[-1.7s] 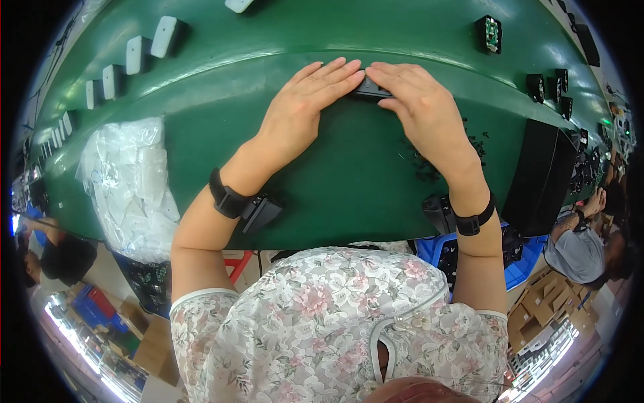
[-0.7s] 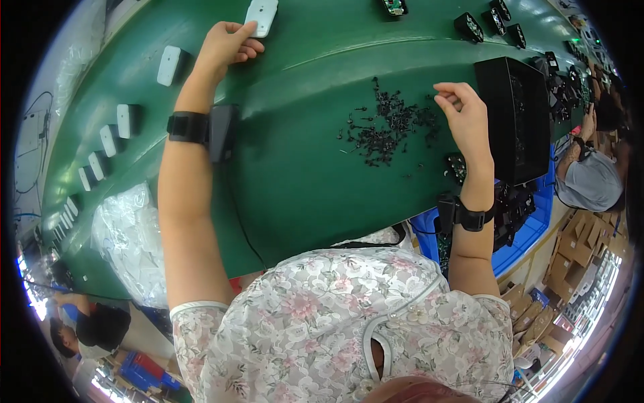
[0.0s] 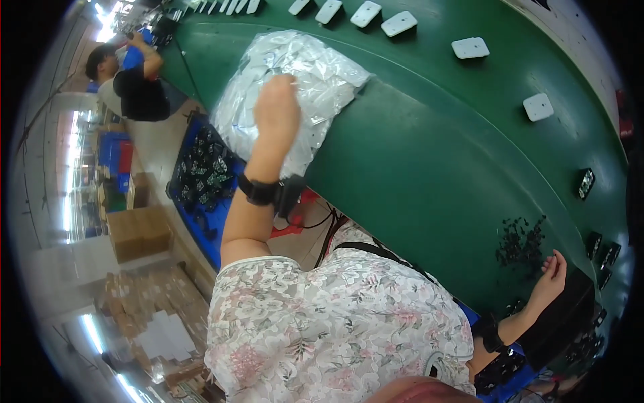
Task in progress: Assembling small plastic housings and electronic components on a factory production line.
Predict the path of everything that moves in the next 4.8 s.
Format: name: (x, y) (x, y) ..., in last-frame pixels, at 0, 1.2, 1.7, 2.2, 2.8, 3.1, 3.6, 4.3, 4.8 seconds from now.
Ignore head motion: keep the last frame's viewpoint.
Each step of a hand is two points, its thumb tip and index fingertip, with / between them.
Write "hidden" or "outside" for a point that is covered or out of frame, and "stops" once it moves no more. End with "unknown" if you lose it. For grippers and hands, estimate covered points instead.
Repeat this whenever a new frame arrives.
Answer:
white plastic cover: hidden (491, 193) (517, 211) (517, 210) (516, 212) (516, 219) (519, 216) (509, 169) (514, 187)
black housing with circuit board: (586, 183) (586, 183) (586, 183) (586, 183) (586, 183) (586, 183) (586, 183) (569, 181) (525, 186)
small black plastic pin: hidden (506, 210) (506, 215) (505, 213) (499, 212) (503, 220) (508, 209) (502, 164) hidden
left hand: (296, 89)/(293, 85) (480, 193)/(487, 181) (502, 210)/(509, 210) (498, 212)/(515, 193) (495, 212)/(510, 204) (498, 217)/(510, 206) (500, 199)/(509, 185) (500, 175)/(511, 150) (490, 170)/(521, 163)
right hand: (554, 256)/(556, 250) (509, 217)/(511, 212) (509, 221)/(510, 218) (508, 222)/(510, 221) (500, 219)/(506, 219) (513, 223)/(524, 222) (508, 217)/(516, 217) (565, 177)/(573, 168) (521, 201)/(532, 184)

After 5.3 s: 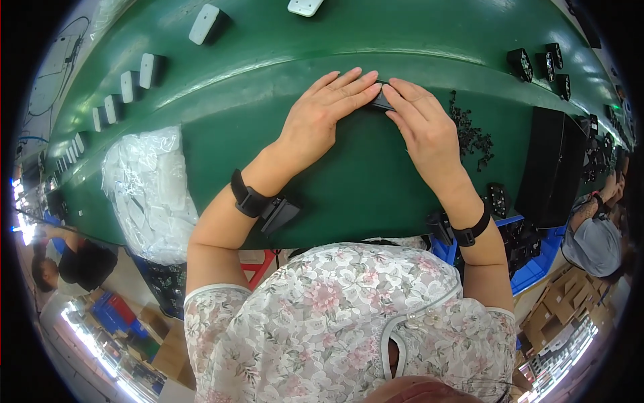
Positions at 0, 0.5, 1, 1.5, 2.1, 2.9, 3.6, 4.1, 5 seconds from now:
white plastic cover: (398, 94) (409, 87) (394, 3) (378, 8) stops
white plastic cover: hidden hidden hidden hidden hidden (305, 134) (400, 172) (391, 122) (393, 126)
black housing with circuit board: (380, 96) (418, 76) (394, 8) hidden hidden hidden hidden hidden hidden
left hand: (337, 104)/(378, 84) (366, 84)/(374, 56) (379, 1)/(363, 4) (318, 134)/(304, 118) (152, 191)/(140, 180) (287, 126)/(290, 100) (408, 148)/(395, 130) (382, 136)/(385, 121) (384, 135)/(384, 131)
right hand: (393, 113)/(387, 88) (406, 78)/(405, 56) (495, 135)/(499, 125) (483, 126)/(485, 124) (486, 106)/(483, 100) (442, 115)/(435, 115) (410, 120)/(414, 118) (403, 136)/(410, 134) (409, 130)/(424, 114)

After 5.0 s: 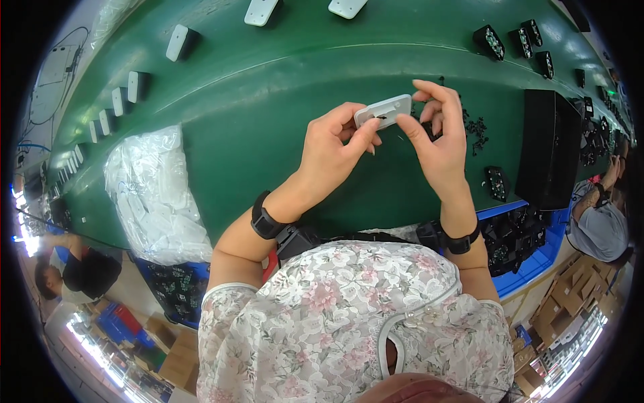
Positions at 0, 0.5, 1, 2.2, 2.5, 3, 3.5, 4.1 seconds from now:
white plastic cover: (383, 112) (402, 116) (355, 86) hidden hidden (394, 59) (402, 0) outside
black housing with circuit board: (489, 42) (489, 42) (479, 29) (374, 95) (373, 96) (385, 47) hidden hidden
small black plastic pin: (381, 118) (387, 116) (345, 84) hidden hidden hidden hidden hidden
left hand: (376, 122)/(376, 119) (375, 120)/(377, 102) (345, 71)/(338, 53) (329, 106)/(364, 84) (325, 107)/(361, 85) (373, 65)/(363, 48) outside/(393, 8) (245, 142)/(230, 139)
right hand: (400, 114)/(413, 98) (396, 126)/(408, 119) (471, 28)/(485, 12) (387, 108)/(384, 81) (385, 109)/(380, 82) (409, 59)/(413, 30) (457, 88)/(461, 81) (457, 64)/(459, 65)

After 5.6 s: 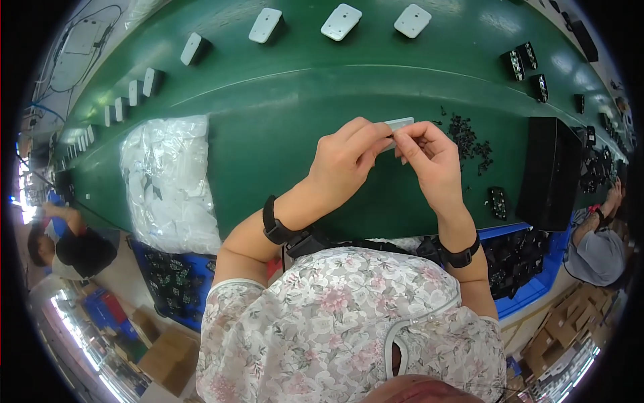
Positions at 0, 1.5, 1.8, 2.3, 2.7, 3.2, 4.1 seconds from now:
white plastic cover: (390, 131) (408, 145) (426, 148) (370, 113) (361, 116) (348, 123) hidden
black housing with circuit board: (497, 203) (497, 203) (497, 203) (493, 209) (495, 161) (420, 104) (355, 122)
small black plastic pin: (390, 136) hidden (393, 144) (343, 107) (353, 110) (360, 122) hidden
left hand: (382, 139)/(385, 130) (387, 151)/(388, 135) (374, 139)/(378, 129) (342, 97)/(337, 83) (346, 135)/(343, 104) (336, 133)/(343, 99) (323, 132)/(349, 111)
right hand: (398, 138)/(394, 138) (399, 151)/(410, 141) (410, 158)/(418, 140) (498, 207)/(505, 207) (505, 151)/(507, 142) (419, 106)/(427, 80) (362, 131)/(361, 109)

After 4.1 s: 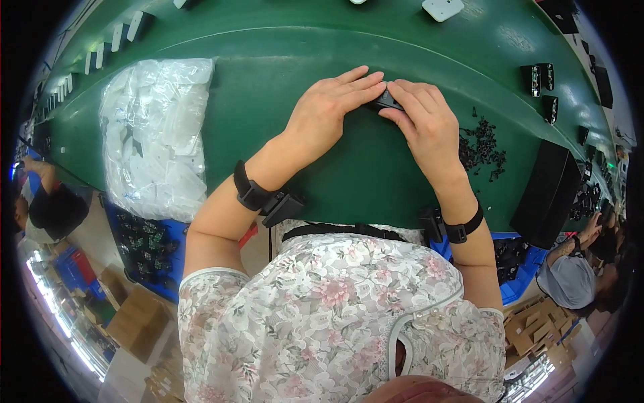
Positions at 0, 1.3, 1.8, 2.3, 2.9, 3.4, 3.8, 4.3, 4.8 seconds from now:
black housing with white cover: (182, 2) (182, 2) (182, 2) (182, 2) (182, 2) (164, 4) (166, 2) outside outside
white plastic cover: hidden (387, 103) (393, 99) (399, 96) outside outside stops
black housing with circuit board: (386, 98) (391, 89) (392, 100) (402, 85) hidden hidden hidden hidden hidden
left hand: (345, 100)/(380, 85) (358, 95)/(381, 72) (344, 101)/(382, 87) (381, 95)/(385, 72) outside/(216, 5) (174, 4)/(160, 20) (136, 147)/(132, 149) (161, 152)/(148, 144) (142, 87)/(134, 88)
right hand: (389, 109)/(395, 86) (401, 95)/(396, 72) (402, 111)/(399, 87) (410, 79)/(402, 65) (453, 102)/(443, 86) (464, 150)/(478, 138) (473, 134)/(475, 132) (485, 135)/(488, 134) (462, 134)/(464, 134)

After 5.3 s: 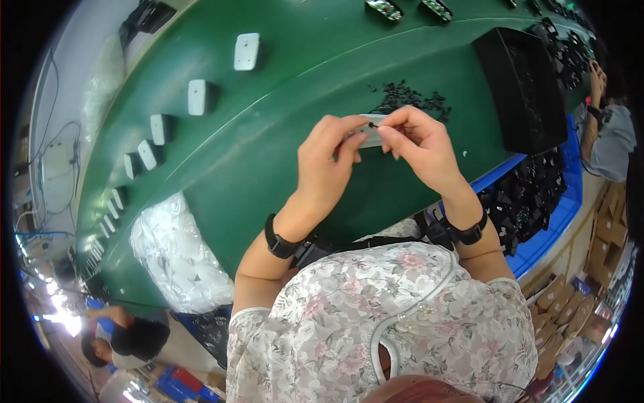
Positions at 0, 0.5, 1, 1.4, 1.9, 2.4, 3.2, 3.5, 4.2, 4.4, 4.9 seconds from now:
white plastic cover: (368, 131) (363, 134) (357, 126) (353, 132) (355, 143) (297, 123) (303, 119) (302, 111) (299, 94) (299, 90) (294, 27)
black housing with circuit board: (384, 8) (384, 8) (384, 8) (384, 8) (384, 8) (368, 4) (320, 93) (303, 119) (310, 110) (293, 82) hidden
small black plastic pin: (373, 125) (361, 135) (356, 137) (350, 138) (348, 147) (293, 118) (308, 117) hidden hidden hidden hidden
left hand: (357, 136)/(361, 123) (355, 141)/(353, 120) (353, 143)/(348, 125) (347, 142)/(344, 131) (347, 149)/(344, 136) (288, 102)/(283, 97) (283, 133)/(278, 101) (273, 139)/(287, 110) (301, 131)/(290, 103) (291, 99)/(277, 88) (292, 30)/(291, 44)
right hand: (382, 131)/(381, 130) (373, 139)/(375, 136) (367, 136)/(373, 136) (370, 133)/(378, 125) (363, 143)/(372, 133) (358, 11)/outside (344, 101)/(326, 73) (327, 120)/(302, 103) (317, 107)/(296, 94) (323, 75)/(313, 61) (376, 85)/(375, 74)

